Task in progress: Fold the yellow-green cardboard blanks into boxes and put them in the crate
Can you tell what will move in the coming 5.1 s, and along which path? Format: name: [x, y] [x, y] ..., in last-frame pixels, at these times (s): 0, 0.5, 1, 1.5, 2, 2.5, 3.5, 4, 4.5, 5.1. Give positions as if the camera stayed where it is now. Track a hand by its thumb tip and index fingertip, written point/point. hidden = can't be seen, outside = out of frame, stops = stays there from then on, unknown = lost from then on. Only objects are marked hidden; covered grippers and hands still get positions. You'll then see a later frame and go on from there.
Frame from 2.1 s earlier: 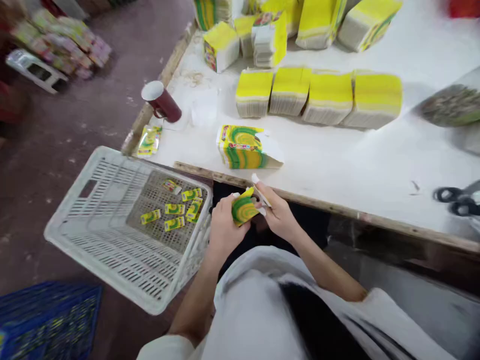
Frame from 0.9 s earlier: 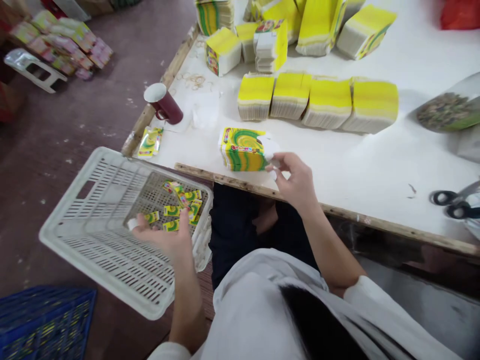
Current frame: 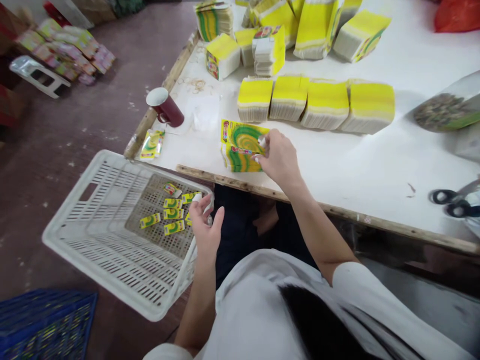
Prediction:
yellow-green cardboard box: [245, 137] [228, 212] [218, 206] [216, 204] [214, 212] [222, 210] [236, 206] [249, 217] [251, 209] [258, 215]
left hand: [222, 208]/[202, 196] [229, 207]/[235, 190] [213, 203]/[227, 188] [213, 198]/[224, 185] [196, 215]/[218, 191] [215, 211]/[232, 197] [218, 202]/[222, 199] [262, 241]/[255, 208] [262, 224]/[239, 195] [260, 228]/[254, 203]
right hand: [258, 154]/[263, 144] [242, 217]/[250, 210] [237, 233]/[241, 214] [237, 228]/[242, 205] [236, 225]/[242, 213] [245, 224]/[248, 216] [259, 206]/[248, 208] [256, 220]/[248, 222] [260, 204]/[247, 202] [257, 210]/[244, 195]

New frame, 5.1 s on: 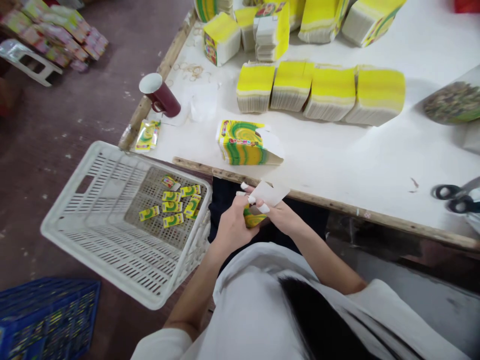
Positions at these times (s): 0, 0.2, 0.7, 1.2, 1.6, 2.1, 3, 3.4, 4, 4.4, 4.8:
yellow-green cardboard box: [255, 209] [252, 209] [246, 206] [245, 204] [250, 202] [228, 208] [185, 220] stops
yellow-green cardboard box: [242, 132] [242, 132] [242, 132] [242, 132] [242, 132] [241, 134] [220, 210] [227, 207] [213, 198] [220, 205] [223, 207]
left hand: [257, 222]/[252, 197] [256, 221]/[248, 191] [249, 221]/[241, 197] [248, 218]/[239, 193] [253, 214]/[245, 193] [189, 204]/[165, 195] [226, 206]/[232, 185] [234, 208]/[243, 185] [208, 205]/[231, 188] [210, 204]/[216, 193] [216, 204]/[219, 190]
right hand: [254, 204]/[242, 188] [252, 213]/[240, 193] [260, 214]/[248, 211] [256, 213]/[249, 207] [256, 202]/[251, 179] [265, 141]/[267, 138] [231, 217]/[245, 207] [236, 212]/[250, 204] [232, 221]/[246, 211] [230, 224]/[239, 206] [241, 210]/[239, 209]

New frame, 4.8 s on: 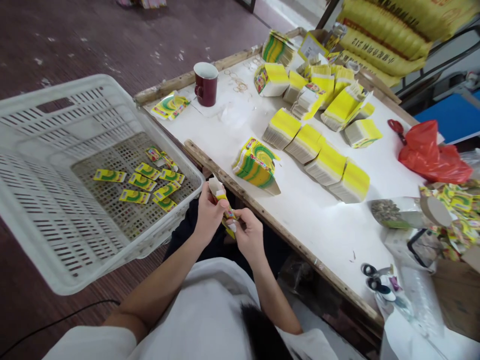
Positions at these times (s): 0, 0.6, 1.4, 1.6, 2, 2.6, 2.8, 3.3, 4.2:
yellow-green cardboard box: [224, 207] [227, 228] [244, 215] [240, 213] [239, 214] [228, 204] [166, 175] [170, 193] [170, 193]
yellow-green cardboard box: [261, 154] [261, 154] [261, 154] [261, 154] [261, 154] [261, 154] [261, 154] [267, 152] [216, 200]
left hand: [226, 201]/[223, 191] [236, 238]/[238, 191] [243, 232]/[244, 210] [241, 229]/[241, 200] [236, 224]/[237, 205] [224, 210]/[218, 191] [181, 188]/[146, 168] [224, 205]/[216, 187] [211, 196]/[223, 195]
right hand: [232, 218]/[230, 216] [258, 221]/[242, 220] [241, 218]/[240, 196] [245, 218]/[243, 198] [246, 222]/[239, 214] [240, 206]/[251, 184] [269, 177]/[277, 165] [271, 168]/[280, 168] [223, 224]/[234, 210]

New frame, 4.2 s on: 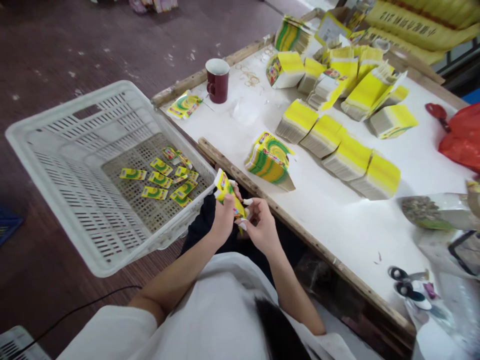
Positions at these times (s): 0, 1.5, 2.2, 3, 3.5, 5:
yellow-green cardboard box: [229, 195] [252, 208] [179, 173] hidden hidden hidden
yellow-green cardboard box: [275, 149] [275, 149] [275, 150] [238, 195] [239, 195] [250, 208]
left hand: [225, 191]/[236, 190] [244, 221]/[250, 197] [197, 186]/[218, 190] [244, 196]/[251, 191] unknown
right hand: [237, 218]/[246, 205] [262, 215]/[256, 201] [285, 164]/[292, 161] [251, 209]/[258, 206] [240, 217]/[252, 205] [258, 214]/[258, 193]

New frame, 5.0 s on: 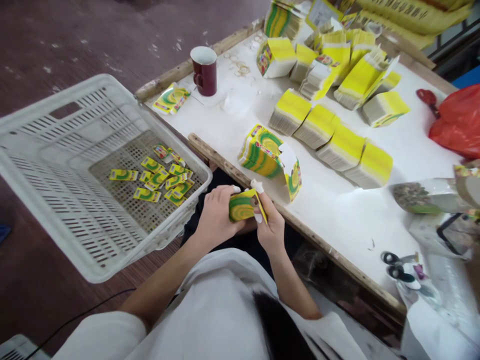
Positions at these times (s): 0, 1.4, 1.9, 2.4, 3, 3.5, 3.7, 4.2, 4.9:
yellow-green cardboard box: [290, 171] [274, 219] [219, 189] [233, 208] [217, 196] [226, 203] [241, 200] [236, 210] [250, 214]
left hand: [243, 217]/[238, 192] [238, 197]/[265, 213] [222, 186]/[237, 175] [234, 211]/[245, 194] [213, 189]/[229, 190] [236, 199]/[227, 194] [237, 199]/[235, 195] [238, 242]/[234, 178] [247, 229]/[249, 200]
right hand: [253, 210]/[251, 189] [271, 211]/[272, 218] [242, 216]/[239, 207] [240, 218]/[251, 216] [225, 230]/[236, 219] [240, 217]/[239, 212] [254, 207]/[253, 208] [255, 219]/[245, 226] [252, 216]/[250, 190]

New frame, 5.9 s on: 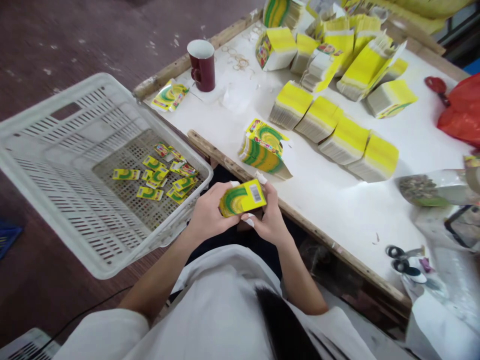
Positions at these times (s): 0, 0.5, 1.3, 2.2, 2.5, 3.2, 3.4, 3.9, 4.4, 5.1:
yellow-green cardboard box: [242, 198] [162, 209] stops
yellow-green cardboard box: [266, 136] [266, 137] [227, 192] [228, 194] [237, 203] [254, 213] [250, 210] [245, 200] [244, 198] [121, 192]
left hand: [246, 214]/[238, 186] [214, 185]/[214, 185] [232, 191]/[241, 182] [234, 188]/[225, 185] [187, 170]/[219, 166] [246, 225]/[255, 201] [246, 226]/[254, 197] [241, 213]/[243, 191] [247, 214]/[237, 187] [232, 191]/[232, 187]
right hand: [243, 212]/[259, 180] [272, 151]/[280, 148] [243, 206]/[249, 197] [241, 210]/[237, 204] [268, 203]/[258, 201] [253, 206]/[239, 191] [255, 211]/[242, 189] [252, 210]/[246, 195] [245, 213]/[259, 180] [275, 149]/[286, 145]

